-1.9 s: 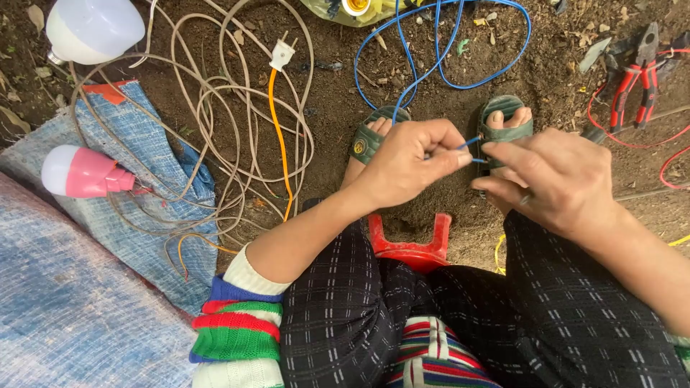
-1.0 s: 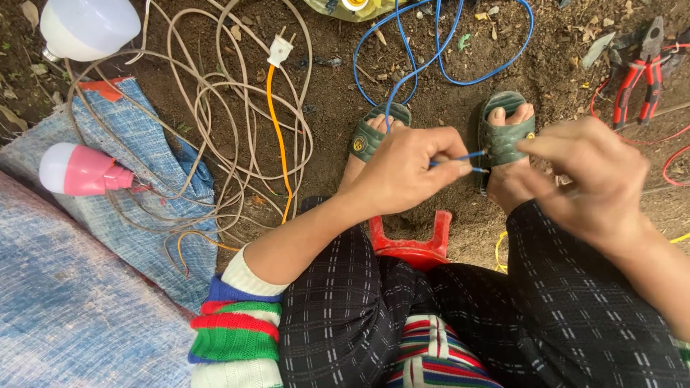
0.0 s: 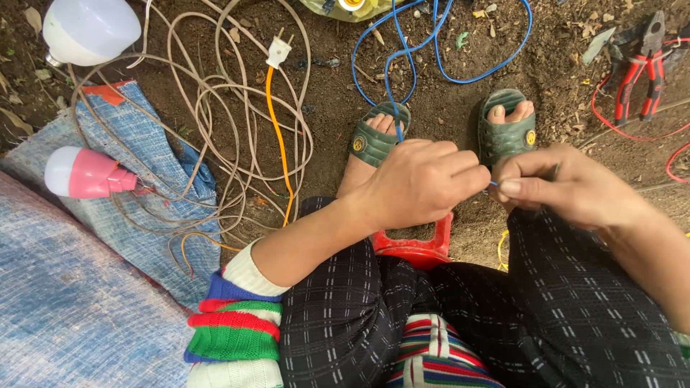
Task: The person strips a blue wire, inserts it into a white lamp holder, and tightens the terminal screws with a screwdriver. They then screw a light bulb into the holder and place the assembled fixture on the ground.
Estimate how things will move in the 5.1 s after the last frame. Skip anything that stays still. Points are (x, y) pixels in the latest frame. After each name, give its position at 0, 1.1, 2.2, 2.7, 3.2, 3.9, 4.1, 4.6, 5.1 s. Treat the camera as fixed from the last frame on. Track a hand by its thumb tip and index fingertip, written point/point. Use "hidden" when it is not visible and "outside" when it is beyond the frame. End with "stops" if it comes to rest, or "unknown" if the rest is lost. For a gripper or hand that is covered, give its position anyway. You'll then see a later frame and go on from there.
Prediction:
blue wire: (401, 54) (395, 62) (394, 55) (401, 62) (405, 68) (447, 75) (453, 91) (463, 89) (470, 89)
black-handled screwdriver: (550, 172) (558, 170) hidden (580, 135) hidden hidden hidden hidden hidden
left hand: (463, 176)/(463, 183) (461, 161)/(450, 163) (462, 149)/(444, 157) (467, 170)/(452, 172) (465, 148)/(455, 157) (485, 140)/(494, 135) (442, 85)/(446, 62) (355, 3)/outside (364, 6)/outside
right hand: (503, 190)/(506, 209) (507, 171)/(510, 162) (492, 167)/(500, 139) (483, 171)/(489, 172) (484, 179)/(488, 155) (475, 160)/(466, 163) (491, 142)/(484, 153) (487, 160)/(480, 163) (497, 158)/(484, 149)

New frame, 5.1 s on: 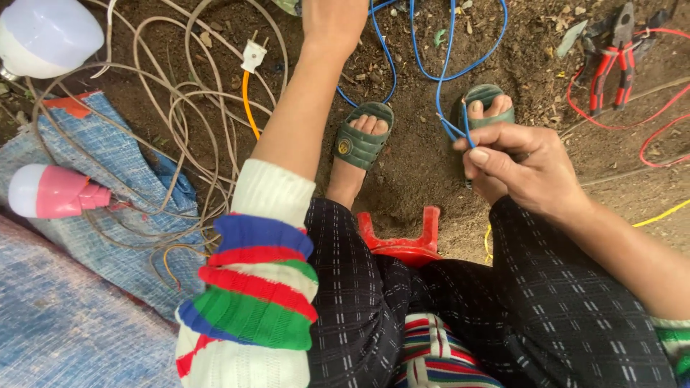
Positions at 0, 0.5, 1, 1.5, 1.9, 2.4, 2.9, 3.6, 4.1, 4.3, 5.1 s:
blue wire: (440, 86) (443, 84) (447, 76) (466, 72) (463, 72) (453, 73) (453, 72) (453, 72) (448, 73) (445, 105) (550, 98)
small white lamp holder cap: hidden hidden (421, 34) (518, 96) (512, 95) (518, 100) (509, 130) (522, 124) (524, 90) hidden hidden
white lamp holder body: outside outside outside outside outside outside outside outside outside outside (364, 27)
black-handled screwdriver: hidden hidden (533, 158) (600, 115) (585, 115) (564, 126) (556, 134) hidden hidden hidden hidden
left hand: (330, 4)/outside outside (375, 64)/(381, 23) (437, 146)/(456, 94) (442, 151)/(447, 86) (450, 157)/(442, 97) (460, 176)/(449, 137) (438, 130)/(432, 137) (435, 120)/(429, 128) (400, 71)/(400, 83) (352, 60)/outside
right hand: (471, 154)/(458, 146) (487, 160)/(475, 152) (488, 136)/(482, 118) (484, 141)/(486, 129) (474, 140)/(477, 136) (468, 148)/(468, 106) (460, 165)/(453, 121) (461, 155)/(466, 124) (456, 150)/(443, 139) (465, 135)/(452, 127) (603, 112)/(602, 119)

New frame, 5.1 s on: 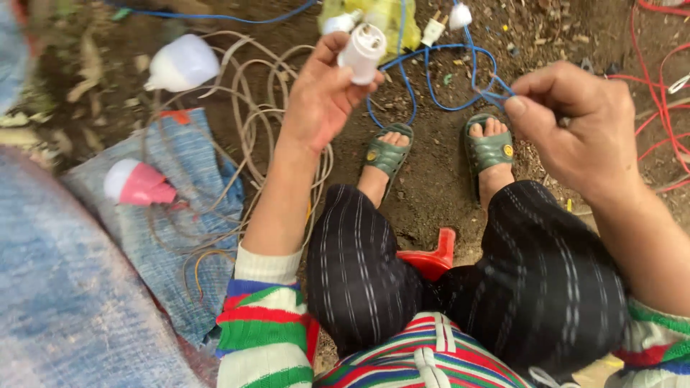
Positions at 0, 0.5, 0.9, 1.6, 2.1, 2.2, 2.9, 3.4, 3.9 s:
blue wire: (480, 93) (446, 99) (503, 143) (456, 172) (449, 167) (436, 167) (399, 149) (388, 154) (404, 146)
white lamp holder body: (362, 54) (371, 120) (404, 190) (392, 197) (388, 238) (400, 255) (374, 202) (369, 202) (379, 192)
black-handled screwdriver: hidden hidden hidden (543, 223) (528, 217) (517, 210) (611, 47) (668, 53) (624, 64)
left hand: (355, 73)/(351, 41) (375, 162)/(366, 72) (381, 222)/(403, 115) (358, 204)/(413, 144) (386, 266)/(427, 197) (395, 289)/(437, 214) (358, 223)/(402, 160) (349, 221)/(399, 164) (360, 212)/(406, 149)
right hand: (513, 98)/(514, 103) (493, 89)/(539, 166) (535, 145)/(542, 146) (477, 174)/(488, 175) (443, 178)/(451, 154) (439, 180)/(445, 153) outside outside (570, 64)/(646, 38)

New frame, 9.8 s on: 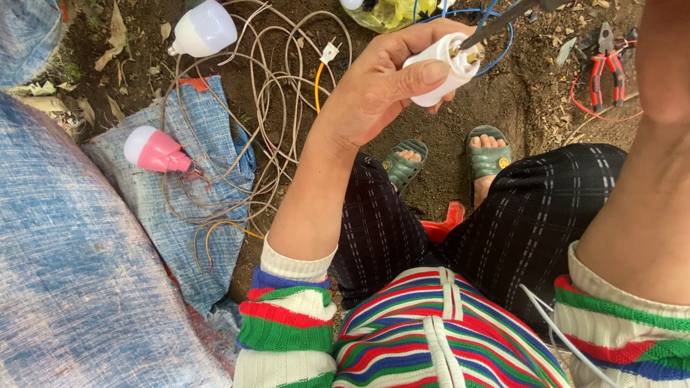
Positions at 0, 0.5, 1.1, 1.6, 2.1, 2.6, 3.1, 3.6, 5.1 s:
blue wire: (485, 15) outside (467, 15) (472, 39) (466, 45) (462, 47) (459, 50) (456, 52) (462, 27)
white lamp holder body: (443, 68) (400, 47) (410, 57) (419, 44) (422, 42) (421, 41) (421, 39) (421, 39) (408, 33)
black-handled screwdriver: hidden (614, 18) (537, 1) (559, 60) (524, 74) (518, 74) (517, 80) (505, 85) (518, 47)
left hand: (442, 75)/(475, 40) (378, 58)/(434, 16) (393, 75)/(440, 23) (407, 75)/outside (411, 74)/(439, 1) (417, 75)/outside (420, 76)/outside (425, 76)/(436, 2) (426, 70)/outside

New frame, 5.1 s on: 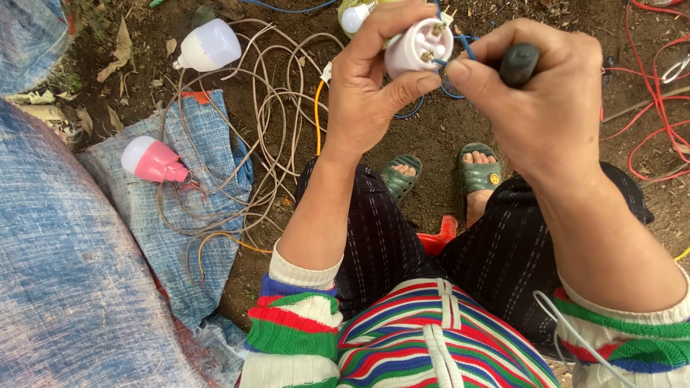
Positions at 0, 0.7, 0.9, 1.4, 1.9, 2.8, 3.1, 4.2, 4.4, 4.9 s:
blue wire: (466, 46) (457, 67) (456, 70) (448, 80) (459, 83) (463, 84) (461, 82) (458, 75) stops
black-handled screwdriver: (516, 65) (505, 87) (506, 89) (495, 103) (582, 53) (570, 83) (566, 80) (560, 58) (559, 42) (548, 55)
left hand: (437, 81)/(429, 16) (439, 76)/(448, 17) (434, 74)/(447, 12) (437, 81)/outside (442, 77)/(425, 1) (443, 72)/(432, 1) (445, 72)/(431, 3) (440, 65)/(427, 4) (441, 63)/(427, 2) (437, 60)/(424, 3)
right hand: (449, 60)/(471, 68) (446, 64)/(467, 70) (443, 69)/(461, 70) (433, 82)/(448, 73) (616, 26)/(604, 13) (556, 91)/(600, 57) (540, 87)/(590, 52) (549, 87)/(603, 27) (586, 65)/(573, 12) (551, 83)/(609, 26)

